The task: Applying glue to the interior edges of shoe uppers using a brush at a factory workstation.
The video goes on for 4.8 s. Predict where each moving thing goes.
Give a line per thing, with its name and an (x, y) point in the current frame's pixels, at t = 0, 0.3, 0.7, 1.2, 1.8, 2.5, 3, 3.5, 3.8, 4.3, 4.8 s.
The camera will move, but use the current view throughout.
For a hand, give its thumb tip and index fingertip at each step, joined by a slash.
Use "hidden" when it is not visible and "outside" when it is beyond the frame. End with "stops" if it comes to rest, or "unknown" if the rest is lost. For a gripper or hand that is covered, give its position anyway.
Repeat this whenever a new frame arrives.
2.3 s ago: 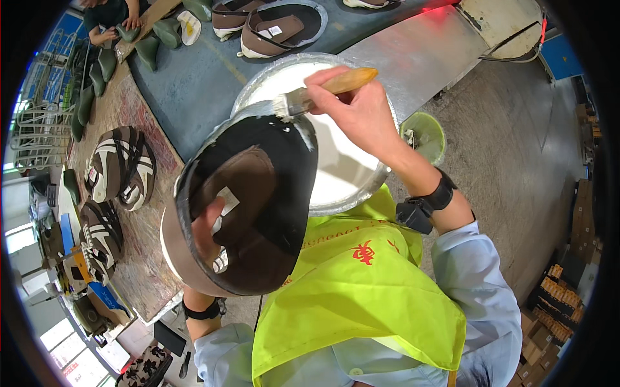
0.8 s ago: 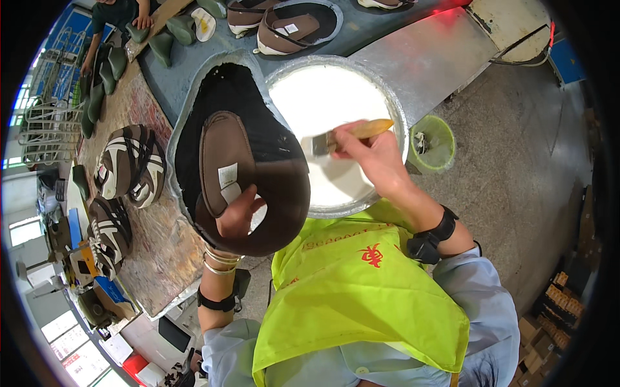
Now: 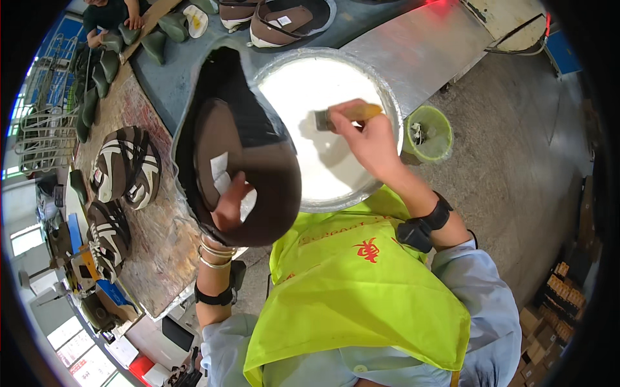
wooden-handled glue brush: (344, 116) (343, 116) (339, 136) (332, 142) (319, 149) (325, 120) (343, 75) (360, 60) (352, 62) (345, 81) (360, 99)
brown shoe upper with white stripes: (235, 147) (237, 147) (253, 134) (242, 130) (206, 130) (197, 139) (192, 81) (197, 51) stops
left hand: (249, 194)/(243, 175) (238, 180)/(232, 163) (247, 160)/(243, 150) (218, 150)/(224, 135) (206, 124)/(207, 112) (207, 152)/(192, 138) (207, 128)/(212, 122) (196, 70)/(203, 66) (188, 83)/(195, 80) (101, 152)/(102, 135) (100, 193)/(93, 171)
right hand: (339, 113)/(337, 112) (333, 122)/(332, 115) (333, 134)/(331, 135) (324, 146)/(321, 145) (310, 157)/(304, 159) (315, 130)/(311, 126) (329, 81)/(328, 70) (356, 62)/(355, 56) (347, 63)/(344, 58) (340, 83)/(335, 75) (351, 101)/(344, 97)

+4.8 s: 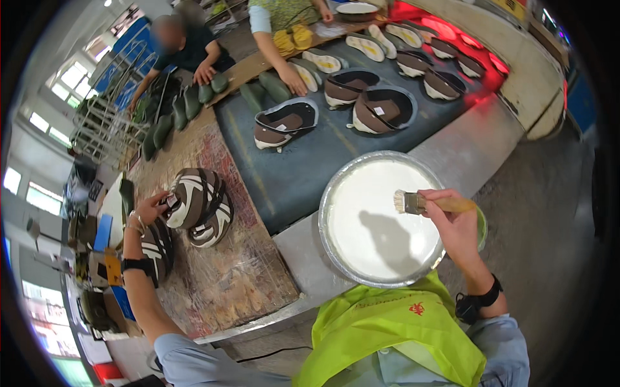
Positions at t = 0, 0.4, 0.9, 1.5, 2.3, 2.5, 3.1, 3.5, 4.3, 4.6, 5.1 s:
wooden-handled glue brush: (435, 204) (441, 218) (421, 217) (417, 211) (393, 213) (391, 209) (403, 213) (398, 236) (414, 204) (402, 239) (404, 226)
brown shoe upper with white stripes: (186, 200) (187, 200) (174, 257) (241, 256) (342, 274) (343, 269) (315, 259) (311, 251) (329, 236) (326, 223) (326, 223)
left hand: (163, 212)/(162, 190) (173, 198)/(173, 181) (185, 298)/(169, 289) (240, 276)/(239, 261) (326, 266)/(337, 264) (329, 257)/(341, 258) (280, 271)/(300, 255) (286, 280)/(293, 255) (315, 258)/(313, 243) (309, 257)/(308, 241) (314, 260)/(310, 239)
right hand: (429, 205)/(424, 202) (436, 218)/(430, 217) (416, 217)/(411, 216) (411, 213)/(409, 210) (387, 218)/(384, 216) (391, 214)/(387, 211) (399, 219)/(396, 215) (400, 229)/(391, 231) (405, 204)/(407, 199) (399, 238)/(396, 238) (398, 228)/(399, 224)

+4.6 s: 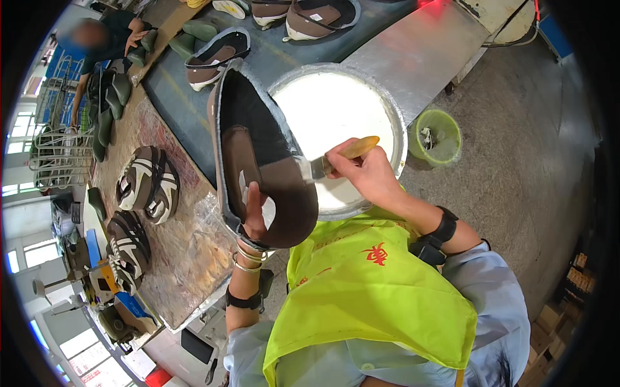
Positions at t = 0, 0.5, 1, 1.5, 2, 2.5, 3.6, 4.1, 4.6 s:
wooden-handled glue brush: (337, 159) (331, 144) (331, 181) (340, 146) (327, 156) (333, 143) (359, 116) (362, 107) (383, 92)
brown shoe upper with white stripes: (262, 160) (258, 160) (243, 147) (216, 164) (212, 156) (188, 157) (243, 140) (232, 123) (247, 81)
left hand: (253, 201)/(246, 184) (254, 204)/(244, 182) (229, 167)/(204, 156) (222, 169)/(219, 157) (202, 157)/(207, 141) (217, 151)/(207, 134) (243, 164)/(248, 153) (234, 151)/(240, 142) (233, 93)/(240, 88)
right hand: (332, 159)/(331, 159) (322, 148)/(324, 142) (326, 191)/(325, 188) (333, 150)/(335, 148) (318, 162)/(319, 154) (325, 148)/(319, 150) (353, 108)/(347, 106) (359, 99)/(350, 101) (382, 88)/(376, 87)

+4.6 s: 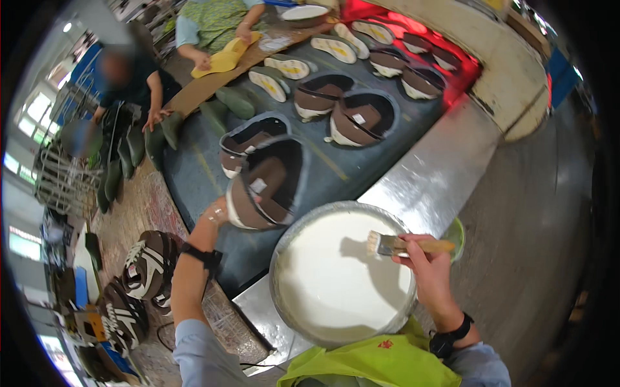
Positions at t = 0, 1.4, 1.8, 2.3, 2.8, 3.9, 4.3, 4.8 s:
wooden-handled glue brush: (411, 246) (405, 286) (366, 272) (355, 267) (339, 294) (375, 275) (371, 267) (374, 261)
brown shoe upper with white stripes: (266, 184) (306, 167) stops
brown shoe upper with white stripes: (148, 265) (123, 285) (227, 367) (267, 357) (312, 353) (266, 319) (299, 319) (303, 322)
left hand: (251, 198)/(258, 192) (119, 283)/(110, 271) (216, 374)/(210, 358) (243, 353)/(234, 343) (284, 346)/(286, 335) (279, 334)/(273, 323) (301, 340)/(303, 329) (296, 344)/(301, 335)
right hand: (410, 243)/(405, 239) (404, 285)/(399, 270) (359, 275)/(356, 268) (351, 274)/(350, 268) (335, 303)/(329, 300) (370, 277)/(365, 271) (364, 271)/(363, 265) (365, 268)/(363, 260)

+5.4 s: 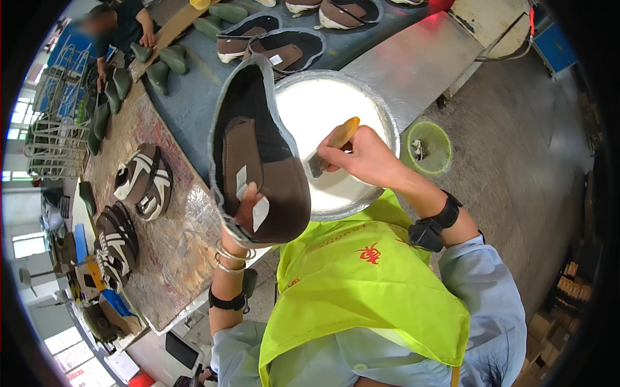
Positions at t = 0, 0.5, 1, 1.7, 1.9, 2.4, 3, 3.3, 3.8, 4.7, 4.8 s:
wooden-handled glue brush: (332, 148) (327, 131) (329, 186) (318, 180) (326, 156) (325, 154) (342, 129) (340, 108) (334, 98) (351, 118) (343, 121)
brown shoe upper with white stripes: (259, 155) (257, 144) (235, 141) (204, 151) (205, 152) (243, 158) (198, 101) (204, 93) (201, 77) stops
brown shoe upper with white stripes: (136, 172) (136, 172) (136, 172) (136, 172) (136, 172) (136, 172) (136, 172) (136, 172) (136, 172) (117, 180) (136, 212)
left hand: (253, 184)/(251, 180) (246, 171)/(242, 163) (227, 158)/(214, 144) (232, 159)/(208, 150) (209, 158)/(203, 150) (230, 197)/(229, 180) (204, 122)/(212, 119) (205, 117)/(209, 112) (175, 122)/(172, 113) (132, 226)/(126, 215) (155, 239)/(146, 226)
right hand: (323, 151)/(320, 154) (317, 137)/(318, 127) (322, 196)/(316, 191) (316, 180)/(305, 176) (319, 160)/(311, 154) (314, 164)/(313, 154) (336, 137)/(332, 126) (336, 117)/(330, 108) (331, 103)/(329, 95) (342, 121)/(340, 114) (333, 123)/(331, 117)

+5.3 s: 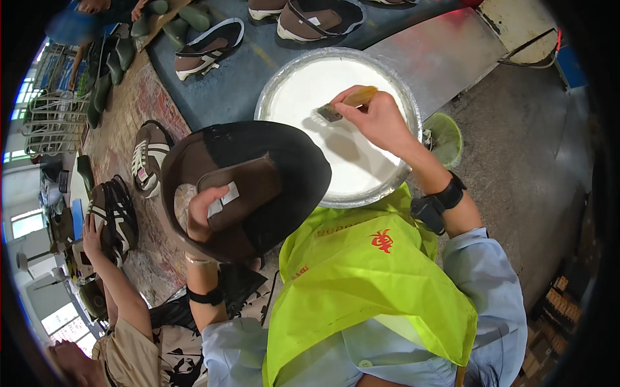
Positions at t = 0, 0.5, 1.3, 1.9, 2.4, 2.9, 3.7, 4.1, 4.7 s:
wooden-handled glue brush: (345, 104) (323, 104) (353, 130) (357, 122) (362, 122) (347, 148) (342, 166) (332, 162) (340, 162)
brown shoe upper with white stripes: (244, 191) (292, 197) (248, 183) (272, 167) (282, 151) (261, 123) (229, 136) (212, 145) (193, 145)
left hand: (228, 205)/(225, 192) (270, 208)/(272, 196) (232, 200)/(226, 183) (268, 203)/(272, 191) (271, 189)/(271, 174) (238, 160)/(233, 142) unknown
right hand: (338, 110)/(337, 108) (312, 117)/(307, 119) (348, 129)/(348, 128) (350, 125)/(353, 121) (359, 116)/(353, 117) (340, 152)/(338, 149) (338, 170)/(333, 163) (330, 161)/(324, 155) (337, 159)/(329, 153)

